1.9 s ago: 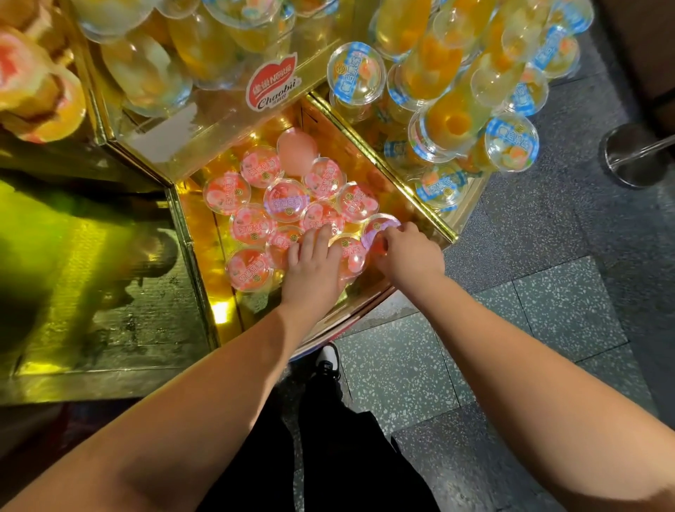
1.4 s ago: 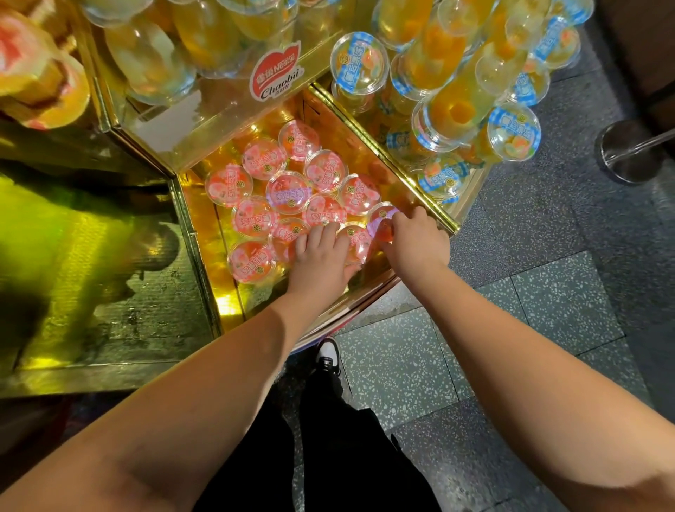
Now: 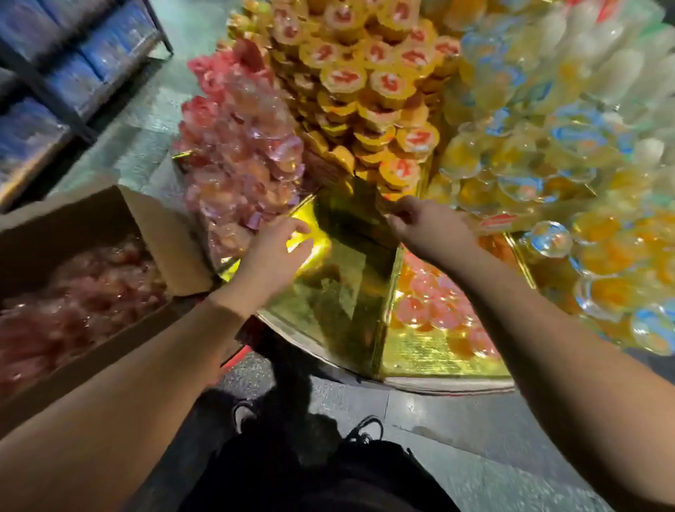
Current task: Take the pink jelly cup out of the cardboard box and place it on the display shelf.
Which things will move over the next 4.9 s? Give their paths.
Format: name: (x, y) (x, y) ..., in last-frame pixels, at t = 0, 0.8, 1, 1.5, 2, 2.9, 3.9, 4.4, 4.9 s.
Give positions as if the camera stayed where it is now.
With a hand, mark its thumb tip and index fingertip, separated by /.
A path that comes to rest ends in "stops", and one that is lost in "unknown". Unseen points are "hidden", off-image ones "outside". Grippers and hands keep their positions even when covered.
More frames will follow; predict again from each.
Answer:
pink jelly cup: hidden hidden outside outside outside (163, 302) (421, 340) stops
pink jelly cup: hidden (61, 263) (61, 263) (68, 262) (69, 259) (215, 294) (465, 337) (453, 340) (449, 342)
left hand: (310, 244)/(307, 237) outside outside (2, 328)/outside outside (156, 292)/(169, 296) (425, 331)/(413, 337) (423, 330)/(408, 335) (420, 328)/(401, 336)
right hand: (390, 216)/(394, 211) (72, 308)/(92, 303) (75, 293)/(88, 283) (54, 273)/(77, 249) (55, 274)/(78, 241) (201, 320)/(225, 270) (459, 356)/(468, 318) (450, 356)/(454, 320) (448, 355)/(454, 322)

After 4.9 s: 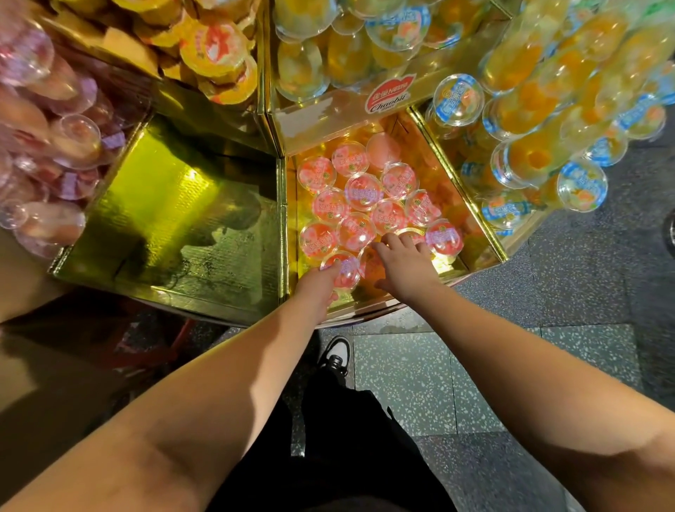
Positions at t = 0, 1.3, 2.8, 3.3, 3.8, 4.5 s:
pink jelly cup: hidden hidden outside outside outside (287, 276)
pink jelly cup: hidden hidden (27, 358) outside outside (378, 227)
left hand: (339, 258)/(325, 270) outside outside outside outside (272, 271)/(259, 282)
right hand: (374, 279)/(375, 239) outside (21, 372)/(13, 344) outside outside (381, 228)/(373, 231)

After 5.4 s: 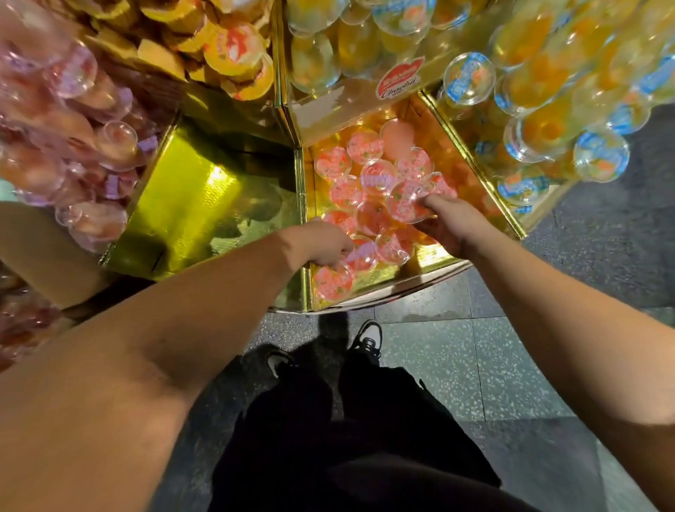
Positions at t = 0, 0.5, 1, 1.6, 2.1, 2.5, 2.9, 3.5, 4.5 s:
pink jelly cup: (408, 202) (399, 205) (397, 203) (405, 199) (410, 202) (409, 206) (408, 204) (426, 191) (408, 128)
left hand: (337, 263)/(334, 259) (334, 272)/(322, 261) (316, 248)/(314, 256) (320, 248)/(326, 255) (319, 248)/(321, 255) (320, 249)/(319, 259) (332, 296)/(326, 265) (394, 263)/(403, 230) (395, 165)/(395, 165)
right hand: (415, 203)/(411, 202) (406, 206)/(403, 205) (404, 201)/(400, 201) (412, 199)/(407, 199) (418, 205)/(416, 204) (417, 209)/(413, 207) (414, 207)/(412, 204) (431, 194)/(426, 192) (415, 125)/(405, 139)

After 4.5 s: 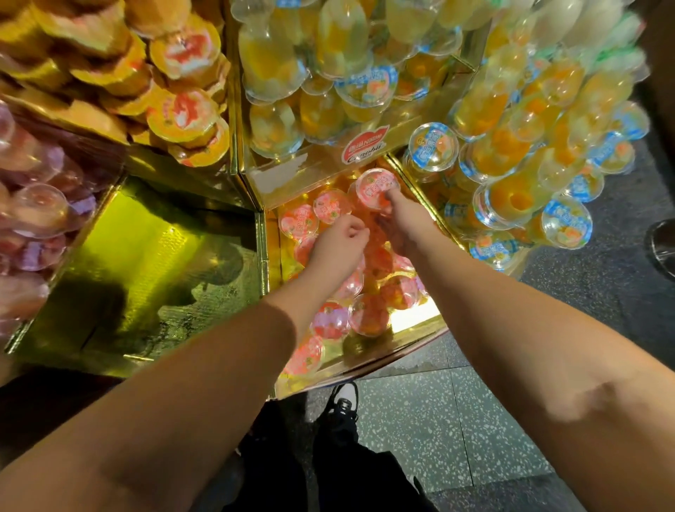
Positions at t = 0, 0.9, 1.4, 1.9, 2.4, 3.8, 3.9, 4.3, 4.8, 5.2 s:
pink jelly cup: hidden hidden hidden outside outside outside outside (102, 313) (300, 223) (291, 213)
pink jelly cup: hidden hidden hidden outside outside outside outside (225, 287) (349, 210) (335, 198)
left hand: (366, 229)/(365, 227) (257, 246)/(262, 240) outside outside outside outside outside (178, 316)/(146, 282) (327, 234)/(291, 215) (317, 227)/(285, 214)
right hand: (383, 186)/(374, 199) (357, 212)/(355, 220) outside outside outside outside outside (280, 284)/(297, 292) (359, 225)/(358, 233) (349, 219)/(345, 228)

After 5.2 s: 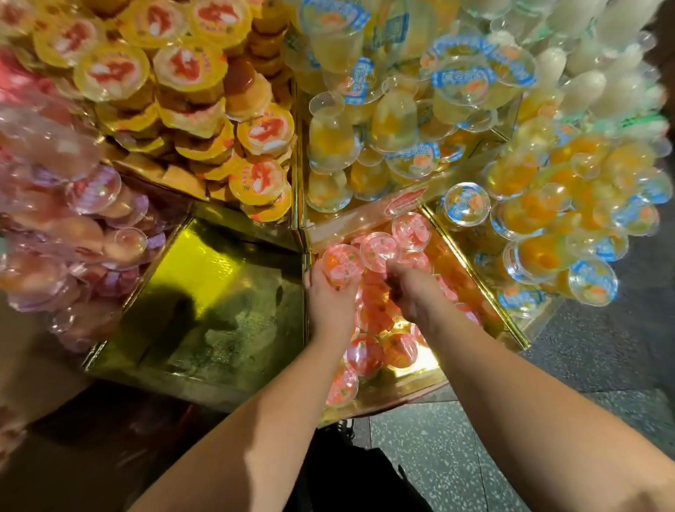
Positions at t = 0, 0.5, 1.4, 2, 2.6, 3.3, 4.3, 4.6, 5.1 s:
pink jelly cup: hidden hidden hidden outside outside outside outside outside (302, 363)
pink jelly cup: hidden hidden hidden outside outside outside outside outside (398, 350)
left hand: (359, 272)/(330, 258) (353, 272)/(317, 252) (48, 360)/(50, 358) outside outside outside outside outside (313, 368)/(325, 331)
right hand: (387, 264)/(382, 272) (381, 251)/(382, 265) (111, 314)/(127, 323) outside outside outside outside outside/(19, 325) (383, 362)/(412, 293)

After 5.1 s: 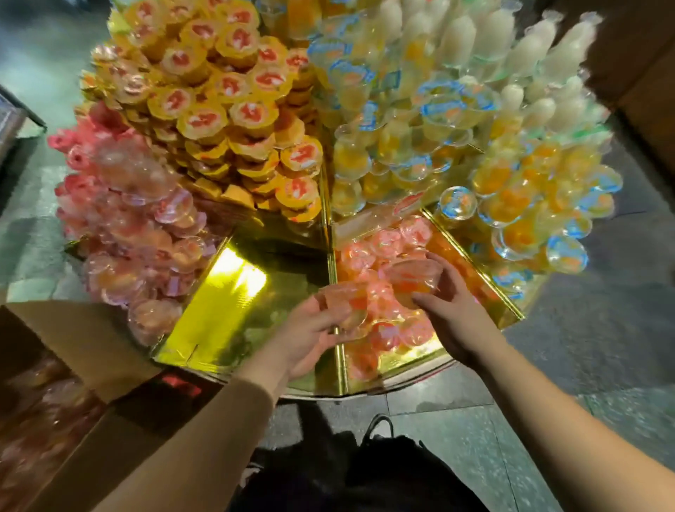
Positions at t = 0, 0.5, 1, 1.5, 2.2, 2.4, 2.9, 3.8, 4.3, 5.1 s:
pink jelly cup: (345, 306) (408, 276) (411, 262) (414, 261) (415, 262) (415, 262) (415, 262) hidden hidden hidden
pink jelly cup: (415, 281) (461, 271) (440, 250) (441, 249) (443, 251) (443, 251) (443, 251) hidden hidden hidden
pink jelly cup: (61, 478) (61, 478) (61, 478) (61, 478) (61, 478) (61, 478) (61, 478) (61, 478) (60, 478) (16, 509)
pink jelly cup: hidden hidden hidden hidden hidden hidden hidden (138, 411) (172, 395) (149, 409)
left hand: (353, 313)/(357, 292) (420, 293)/(392, 267) (415, 275)/(394, 254) (418, 273)/(394, 256) (420, 277)/(385, 267) (395, 292)/(381, 282) (131, 337)/(129, 336) (13, 502)/(21, 505) (49, 483)/(62, 488) outside
right hand: (405, 299)/(421, 257) (447, 289)/(464, 269) (426, 264)/(446, 252) (430, 258)/(445, 254) (440, 272)/(450, 267) (439, 273)/(446, 267) (179, 301)/(191, 291) (64, 435)/(80, 409) (128, 416)/(137, 390) (95, 443)/(118, 418)

